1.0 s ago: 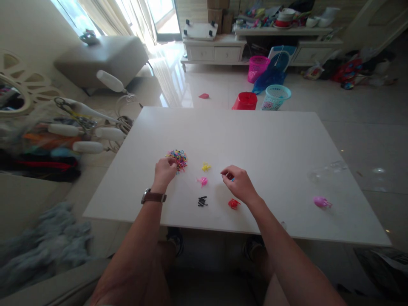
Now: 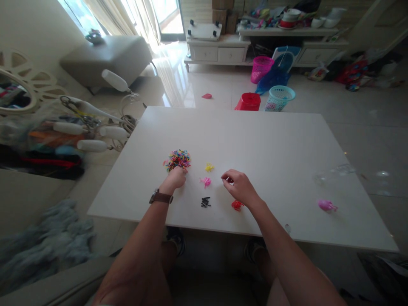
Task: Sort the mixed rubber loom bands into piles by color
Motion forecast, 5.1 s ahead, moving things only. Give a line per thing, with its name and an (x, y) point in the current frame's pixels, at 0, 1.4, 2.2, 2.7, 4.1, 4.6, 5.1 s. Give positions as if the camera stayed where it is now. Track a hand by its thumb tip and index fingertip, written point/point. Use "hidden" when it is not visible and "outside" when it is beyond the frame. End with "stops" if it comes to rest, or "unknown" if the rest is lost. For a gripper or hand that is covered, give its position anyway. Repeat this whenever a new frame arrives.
red loom band: hidden (213, 173) (222, 173) (237, 198) hidden hidden hidden
blue loom band: hidden (213, 173) (217, 174) (217, 173) (225, 177) (239, 178) (238, 180)
pink loom band: hidden hidden hidden (216, 174) (221, 178) (210, 176) (202, 179)
left hand: (185, 180)/(188, 178) (214, 173)/(212, 172) (220, 173)/(217, 173) (220, 173)/(216, 173) (225, 178)/(223, 178) (210, 177)/(212, 177) (199, 179)/(202, 180)
right hand: (225, 181)/(222, 182) (223, 177)/(220, 176) (224, 174)/(224, 176) (241, 198)/(240, 200) (227, 177)/(226, 179) (243, 179)/(239, 180) (240, 180)/(239, 181)

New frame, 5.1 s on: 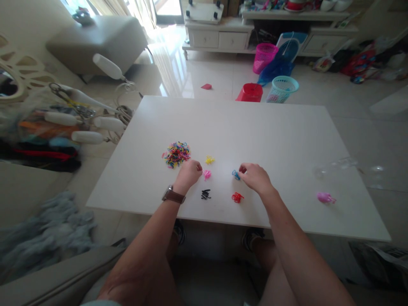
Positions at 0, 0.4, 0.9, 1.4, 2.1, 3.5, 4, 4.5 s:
yellow loom band: hidden hidden hidden hidden (184, 156) (222, 167) stops
left hand: (199, 171)/(202, 173) (199, 172)/(201, 171) (199, 174)/(202, 170) (194, 171)/(187, 164) (185, 155)/(185, 154) (225, 169)/(224, 168) (226, 168)/(224, 167) (226, 164)/(224, 165)
right hand: (240, 172)/(240, 174) (239, 172)/(239, 174) (238, 173)/(239, 175) (237, 173)/(237, 175) (236, 174)/(237, 176) (225, 168)/(223, 169) (227, 167)/(226, 168) (222, 168)/(226, 166)

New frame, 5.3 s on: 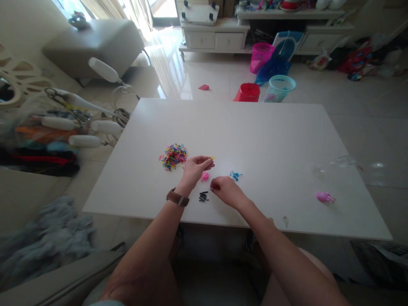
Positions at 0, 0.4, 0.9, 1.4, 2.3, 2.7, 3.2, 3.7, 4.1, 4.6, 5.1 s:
yellow loom band: (212, 161) (202, 160) (203, 160) hidden hidden hidden hidden hidden hidden hidden hidden
black loom band: (211, 189) (200, 195) (204, 193) hidden hidden hidden hidden hidden hidden hidden hidden
blue loom band: (193, 165) (193, 165) (193, 165) (193, 165) (198, 168) (194, 166) (197, 168) (206, 169) (218, 174) stops
black loom band: (192, 166) (192, 166) (192, 166) (192, 166) (198, 168) (194, 166) (197, 168) (205, 169) (217, 174) stops
left hand: (215, 159)/(212, 160) (201, 161)/(201, 162) (203, 161)/(204, 161) (188, 159)/(191, 157) (195, 171)/(198, 171) (191, 168)/(195, 159) (193, 171)/(200, 162) (203, 171)/(207, 164) (218, 176)/(218, 168) stops
right hand: (216, 188)/(211, 191) (203, 194)/(201, 199) (208, 193)/(207, 194) (210, 192)/(209, 193) (214, 188)/(213, 190) (214, 186)/(213, 188) (215, 187)/(215, 189) (217, 184)/(217, 186) (220, 175)/(217, 176) stops

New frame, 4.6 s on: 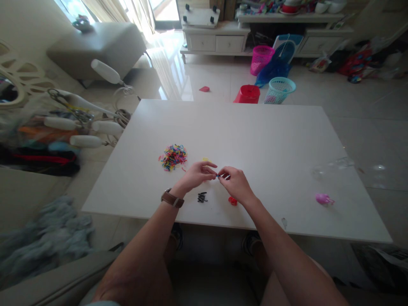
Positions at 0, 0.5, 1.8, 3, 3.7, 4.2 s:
blue loom band: (218, 176) (219, 175) (232, 168) (234, 174) hidden hidden
black loom band: (217, 176) (217, 177) (202, 193) hidden hidden hidden
left hand: (217, 177)/(218, 169) (219, 176)/(217, 169) (197, 197)/(202, 194) (190, 182)/(187, 174) (195, 177)/(188, 164) (195, 175)/(186, 167)
right hand: (220, 177)/(217, 178) (219, 175)/(218, 175) (235, 169)/(232, 167) (237, 175)/(234, 175) (233, 175)/(232, 176) (232, 175)/(231, 176)

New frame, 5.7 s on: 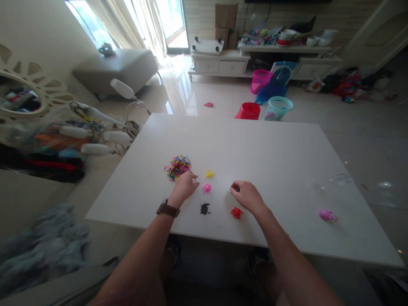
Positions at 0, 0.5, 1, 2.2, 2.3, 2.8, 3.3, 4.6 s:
red loom band: (195, 178) (220, 183) (234, 193) (237, 207) (236, 207) hidden hidden hidden
left hand: (198, 182)/(199, 180) (225, 184)/(219, 181) (208, 187)/(209, 183) (166, 174)/(166, 171) (165, 176)/(165, 173) (181, 179)/(181, 176) (179, 177)/(178, 176) (180, 173)/(176, 171)
right hand: (233, 188)/(231, 191) (219, 187)/(220, 186) (236, 193)/(233, 194) (240, 210)/(236, 209) (238, 208)/(235, 206) (229, 206)/(228, 205) (219, 203)/(217, 203) (217, 207)/(217, 206)

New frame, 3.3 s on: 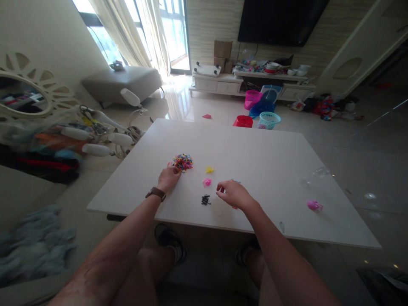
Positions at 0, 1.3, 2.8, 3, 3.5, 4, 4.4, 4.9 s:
blue loom band: hidden hidden hidden hidden (180, 168) (207, 171) (223, 174) (235, 165)
yellow loom band: hidden hidden hidden hidden (180, 168) (208, 170) (222, 174) (219, 172)
left hand: (181, 173)/(180, 173) (182, 169)/(178, 167) (181, 174)/(182, 171) (182, 176)/(183, 173) (182, 171)/(183, 173) (208, 170)/(205, 171) (224, 174)/(220, 173) (219, 170)/(215, 169)
right hand: (219, 192)/(218, 193) (217, 197)/(217, 197) (217, 201)/(215, 199) (217, 202)/(215, 200) (217, 203)/(214, 200) (220, 178)/(218, 178) (223, 174)/(223, 174) (235, 166)/(235, 167)

